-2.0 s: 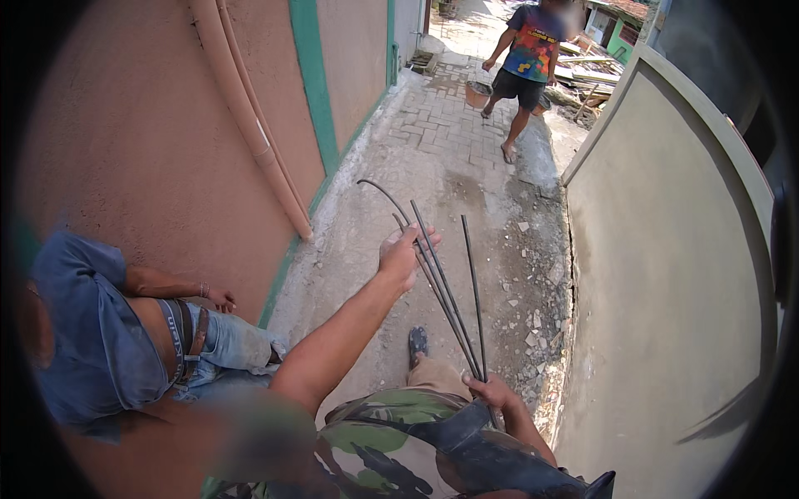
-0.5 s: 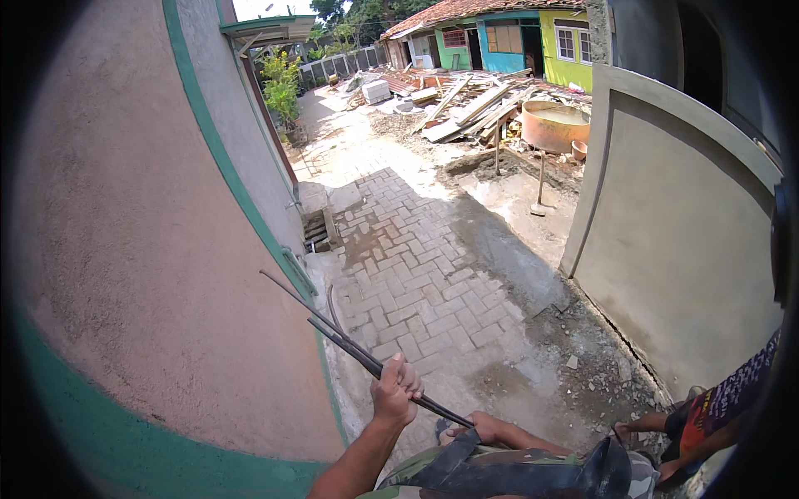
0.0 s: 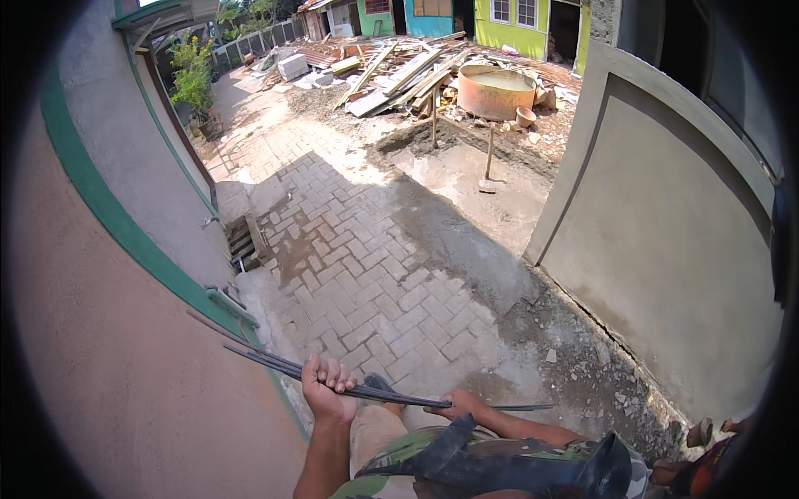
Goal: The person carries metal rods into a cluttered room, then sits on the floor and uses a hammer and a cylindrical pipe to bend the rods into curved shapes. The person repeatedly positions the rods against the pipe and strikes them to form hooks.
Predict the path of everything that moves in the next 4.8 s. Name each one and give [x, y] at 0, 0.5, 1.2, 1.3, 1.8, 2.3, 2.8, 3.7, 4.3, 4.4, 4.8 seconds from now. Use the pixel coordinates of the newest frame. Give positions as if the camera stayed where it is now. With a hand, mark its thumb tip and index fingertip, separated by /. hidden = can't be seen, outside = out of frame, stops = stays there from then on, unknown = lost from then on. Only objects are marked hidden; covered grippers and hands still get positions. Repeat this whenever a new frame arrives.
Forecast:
bundle of thin metal rods: [368, 392] [331, 224] [381, 131] [385, 129] [407, 135] [416, 130] [432, 112] [434, 99] [447, 97] [457, 97] [485, 96]
left hand: [308, 353]/[320, 378] [304, 183]/[308, 196] [346, 178]/[351, 186] [346, 160]/[351, 170] [350, 89]/[358, 94] [362, 71]/[367, 77] [375, 70]/[372, 78] [423, 66]/[423, 69] [449, 73]/[449, 75] [468, 73]/[468, 75] [493, 81]/[492, 84]
right hand: [428, 412]/[448, 416] [384, 267]/[389, 282] [392, 141]/[400, 155] [395, 140]/[401, 155] [402, 142]/[407, 157] [409, 130]/[408, 144] [423, 111]/[418, 122] [423, 96]/[415, 99] [437, 92]/[432, 92] [442, 91]/[437, 91] [472, 92]/[467, 90]

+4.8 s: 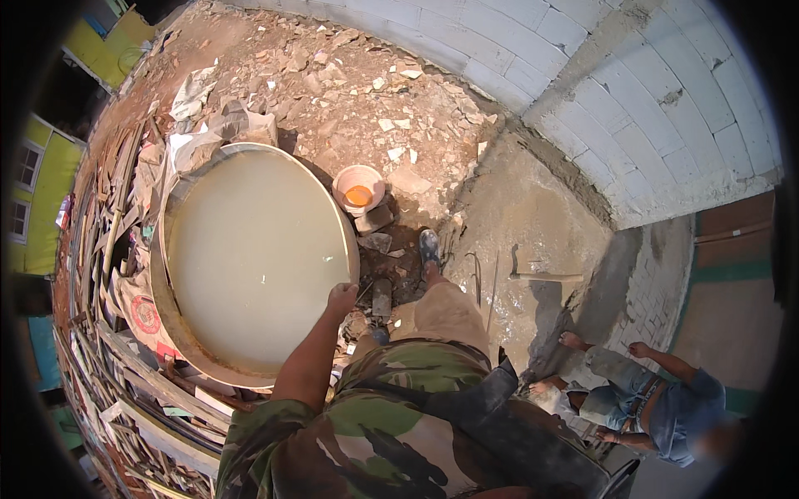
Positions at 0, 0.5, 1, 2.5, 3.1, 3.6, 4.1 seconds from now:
bundle of thin metal rods: [484, 312] [510, 198] [456, 122] outside [161, 15] [133, 22] [91, 48]
left hand: [355, 288]/[353, 289] [354, 250]/[355, 258] [331, 152]/[332, 159] outside/[211, 3] [164, 2]/[169, 1] [130, 15]/[137, 11] [94, 35]/[98, 35]
right hand: [484, 348]/[482, 361] [502, 205]/[504, 219] [456, 133]/[464, 151] outside [190, 4]/[196, 5] [151, 14]/[154, 14] [120, 31]/[121, 32]

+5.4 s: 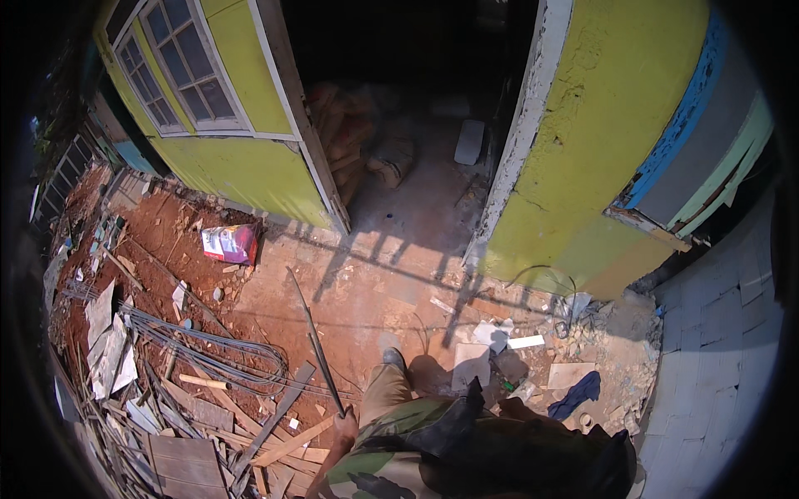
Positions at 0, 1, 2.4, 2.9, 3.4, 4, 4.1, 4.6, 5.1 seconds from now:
bundle of thin metal rods: [332, 389] [418, 216] [421, 198] [437, 191] [437, 191] hidden hidden hidden hidden
left hand: [349, 401]/[353, 417] [420, 204]/[416, 215] [425, 181]/[420, 187] [389, 197]/[384, 200] [391, 174]/[387, 177] [405, 112]/[401, 118] [410, 104]/[407, 110] [410, 97]/[407, 99] [407, 98]/[407, 99]
right hand: [490, 403]/[496, 399] [432, 228]/[439, 232] [448, 220]/[454, 229] [474, 223]/[473, 226] [481, 204]/[481, 204] [480, 111]/[481, 113] [483, 110]/[482, 112] [485, 112]/[487, 114] [465, 77]/[466, 80]

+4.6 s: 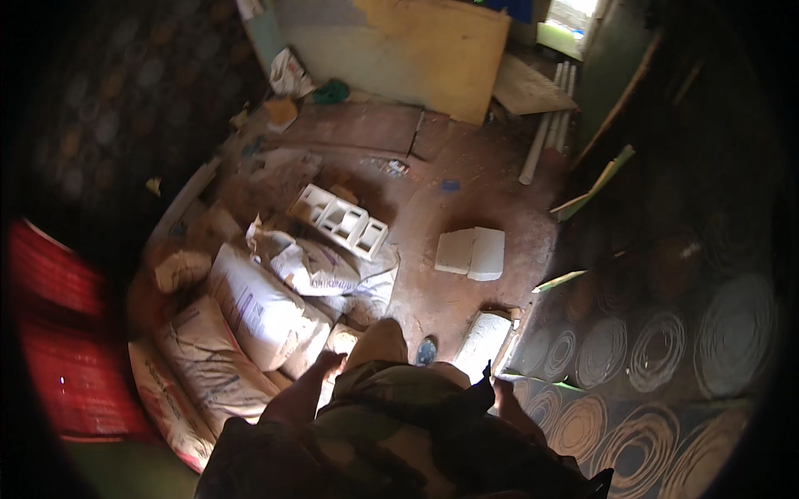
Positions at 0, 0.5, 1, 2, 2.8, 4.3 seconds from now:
left hand: [349, 362]/[344, 368] [357, 321]/[357, 322] [346, 229]/[347, 236] [331, 176]/[331, 179] [277, 135]/[279, 137] [298, 112]/[303, 115]
right hand: [487, 382]/[489, 384] [482, 280]/[483, 287] [459, 197]/[460, 204] [405, 112]/[407, 117] [354, 93]/[356, 97] [309, 83]/[312, 84]

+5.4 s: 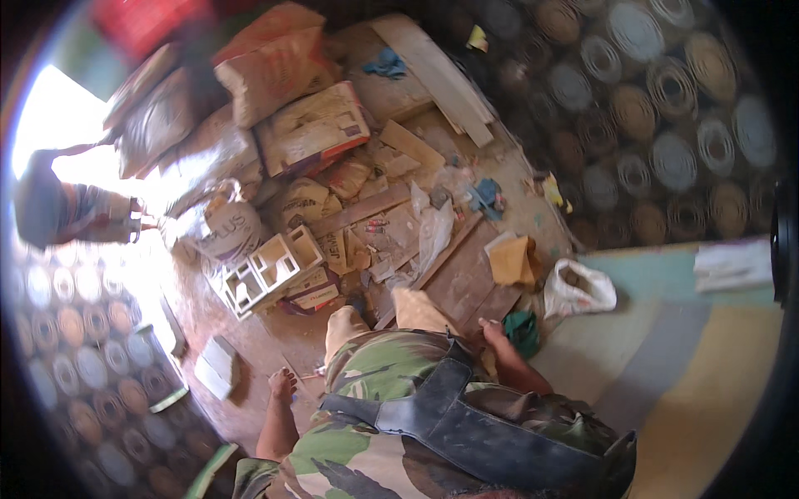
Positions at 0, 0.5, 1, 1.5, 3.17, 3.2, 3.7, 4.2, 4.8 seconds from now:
left hand: [286, 366]/[291, 369] [335, 386]/[340, 388] [305, 328]/[311, 331] [326, 291]/[325, 297] [442, 127]/[443, 135] [442, 125]/[442, 133] [475, 106]/[455, 105] stops
right hand: [479, 318]/[483, 318] [452, 247]/[455, 251] [463, 288]/[462, 291] [480, 276]/[473, 280] [509, 92]/[511, 100] [509, 93]/[511, 101] [485, 99]/[489, 105] [461, 77]/[465, 76] [464, 82]/[468, 83]

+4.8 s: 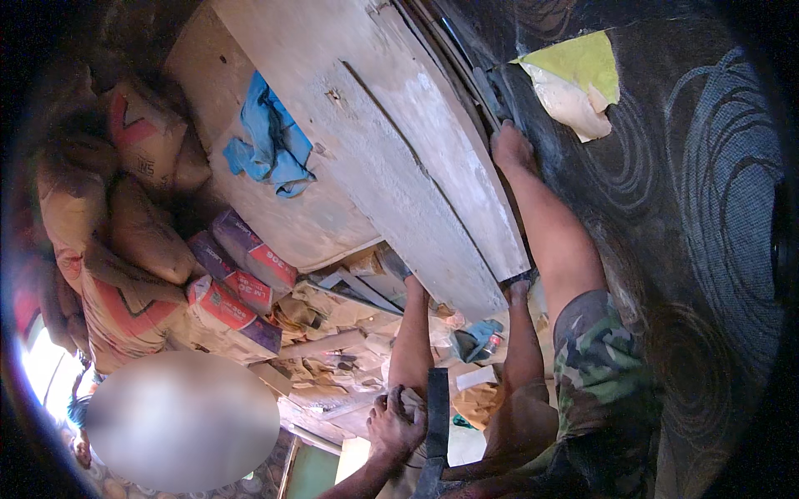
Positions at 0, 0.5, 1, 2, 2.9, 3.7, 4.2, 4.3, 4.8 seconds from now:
pair of beige pipes: [452, 56] [467, 49] [463, 53] [476, 64] stops
shiny dark metal pipe: hidden [469, 80] [469, 80] [469, 80] [473, 75] [492, 77] [478, 79] [471, 78] [466, 86]
right hand: [495, 133]/[506, 128] [461, 148]/[475, 139] [480, 153]/[450, 132] [496, 125]/[497, 104] [495, 109]/[502, 119] [504, 118]/[516, 116] [492, 121]/[490, 126] [485, 121]/[484, 124] [489, 129]/[491, 135]

